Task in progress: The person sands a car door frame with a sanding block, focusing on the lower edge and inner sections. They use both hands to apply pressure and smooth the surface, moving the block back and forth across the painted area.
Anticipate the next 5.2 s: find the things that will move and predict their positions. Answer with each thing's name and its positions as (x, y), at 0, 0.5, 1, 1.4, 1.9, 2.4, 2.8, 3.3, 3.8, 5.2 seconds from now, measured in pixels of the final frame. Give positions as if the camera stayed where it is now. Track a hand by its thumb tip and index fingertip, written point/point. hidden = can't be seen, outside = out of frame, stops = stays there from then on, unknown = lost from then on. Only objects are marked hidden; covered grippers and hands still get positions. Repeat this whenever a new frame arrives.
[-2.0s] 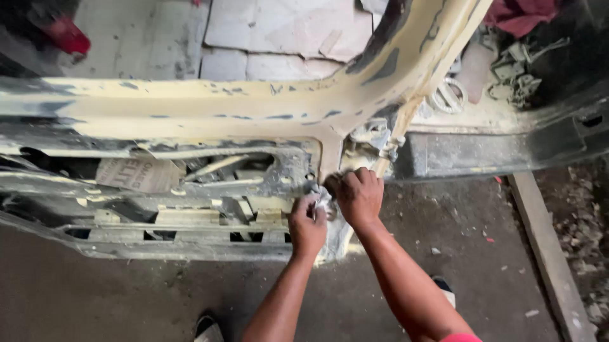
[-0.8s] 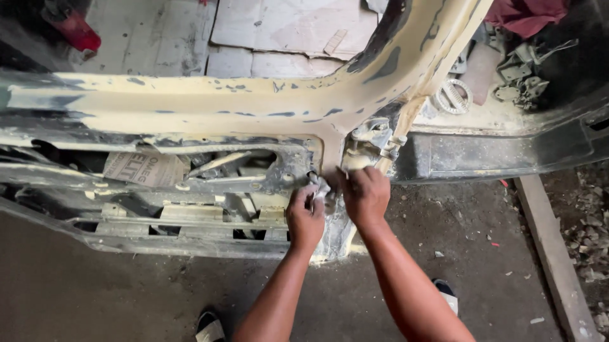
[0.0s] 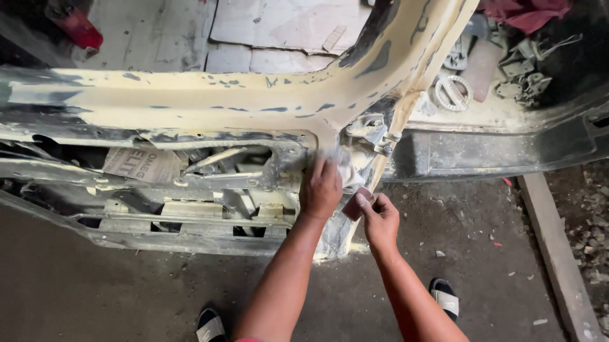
small reddish-brown sandpaper block: (357, 204) (336, 204) (319, 161) (321, 157) (322, 153) (323, 164) (326, 140) (324, 165) (323, 156) (326, 150)
crumpled off-white rag: (341, 165) (335, 221) (330, 183) (337, 178) (345, 176) (349, 173) (348, 173) (351, 174) (351, 175) (348, 179)
left hand: (337, 172)/(334, 163) (316, 189)/(338, 193) (309, 167)/(310, 161) (317, 160)/(311, 160) (327, 153)/(309, 156) (322, 165)/(312, 164) (327, 141)/(313, 145) (329, 167)/(316, 169) (321, 156)/(317, 158) (328, 151)/(323, 152)
right hand: (361, 197)/(367, 211) (343, 199)/(338, 194) (341, 179)/(350, 170) (355, 169)/(358, 167) (352, 181)/(350, 160) (351, 180)/(352, 158) (350, 182)/(350, 160) (352, 186)/(352, 163) (351, 186)/(354, 163) (348, 189)/(354, 166)

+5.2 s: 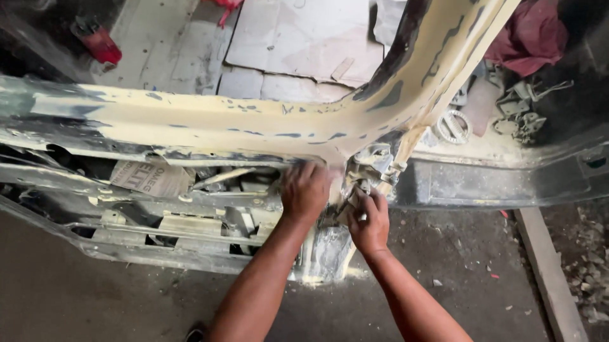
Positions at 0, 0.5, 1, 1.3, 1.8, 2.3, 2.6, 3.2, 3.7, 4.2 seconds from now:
small reddish-brown sandpaper block: (332, 174) (333, 193) (331, 164) (334, 161) (330, 192) (327, 197) (325, 194) (324, 191) (326, 187) (320, 208)
left hand: (334, 174)/(329, 176) (334, 194)/(323, 194) (331, 169)/(318, 171) (334, 164)/(322, 167) (326, 192)/(325, 192) (324, 198)/(326, 196) (326, 192)/(324, 193) (317, 193)/(325, 190) (324, 189)/(322, 191) (322, 209)/(310, 209)

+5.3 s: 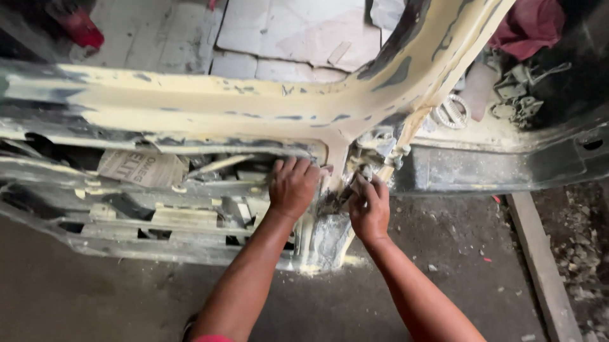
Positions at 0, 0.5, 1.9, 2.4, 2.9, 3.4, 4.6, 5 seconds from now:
small reddish-brown sandpaper block: (324, 170) (326, 185) (331, 178) (330, 190) (330, 199) (302, 196) (329, 182) (330, 178)
crumpled off-white rag: (357, 183) (358, 181) (361, 181) (361, 180) (342, 210) (341, 155) hidden hidden
left hand: (318, 174)/(313, 177) (318, 185)/(318, 186) (332, 182)/(326, 183) (333, 189)/(327, 193) (336, 207)/(335, 202) (314, 197)/(305, 194) (332, 187)/(323, 191) (332, 183)/(324, 189)
right hand: (358, 196)/(358, 174) (357, 195)/(360, 174) (360, 194)/(364, 172) (361, 193)/(364, 172) (337, 206)/(334, 196) (348, 171)/(351, 147) (333, 212)/(330, 193) (334, 210)/(331, 190)

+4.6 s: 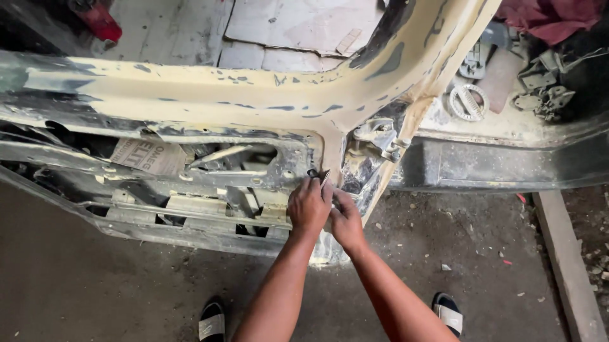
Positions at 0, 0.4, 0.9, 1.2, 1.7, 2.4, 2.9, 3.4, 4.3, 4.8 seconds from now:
small reddish-brown sandpaper block: (325, 178) (326, 173) (326, 173) (324, 171) (324, 175) (323, 175) (323, 179) (322, 164) (324, 174) (320, 173)
left hand: (328, 183)/(319, 186) (328, 178)/(319, 184) (327, 178)/(318, 185) (328, 175)/(318, 182) (327, 180)/(318, 183) (325, 179)/(317, 185) (326, 183)/(317, 186) (326, 169)/(318, 172) (325, 177)/(317, 183) (324, 174)/(319, 176)
right hand: (329, 208)/(327, 189) (329, 206)/(327, 186) (329, 206)/(327, 181) (329, 205)/(327, 179) (326, 208)/(324, 183) (327, 207)/(325, 181) (327, 203)/(328, 182) (326, 199)/(325, 176) (327, 200)/(331, 176) (324, 202)/(326, 176)

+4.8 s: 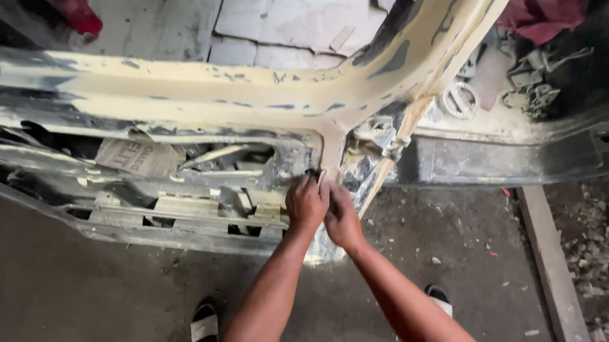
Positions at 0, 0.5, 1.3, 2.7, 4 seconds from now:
small reddish-brown sandpaper block: (322, 178) (323, 171) (326, 181) (324, 191) (316, 192)
left hand: (326, 179)/(321, 180) (326, 173)/(317, 184) (326, 184)/(320, 187) (327, 187)/(319, 191) (318, 192)/(315, 193)
right hand: (326, 206)/(327, 180) (325, 212)/(327, 188) (325, 210)/(328, 184) (327, 218)/(325, 191) (329, 220)/(326, 197)

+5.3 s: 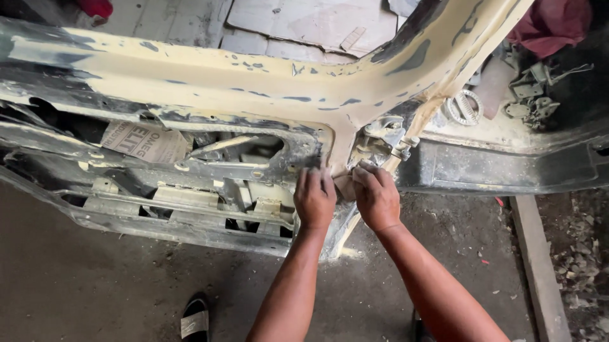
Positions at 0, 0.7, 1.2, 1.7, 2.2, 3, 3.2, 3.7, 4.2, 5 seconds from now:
small reddish-brown sandpaper block: (323, 170) (321, 174) (324, 159) (321, 168) (321, 174) (330, 160) (325, 169) (324, 169) (330, 147) (324, 173)
left hand: (330, 173)/(324, 168) (329, 176)/(327, 164) (326, 171)/(325, 161) (326, 175)/(324, 170) (328, 177)/(324, 171) (332, 168)/(331, 159) (331, 175)/(330, 168) (330, 173)/(328, 162) (331, 162)/(330, 152) (326, 178)/(324, 172)

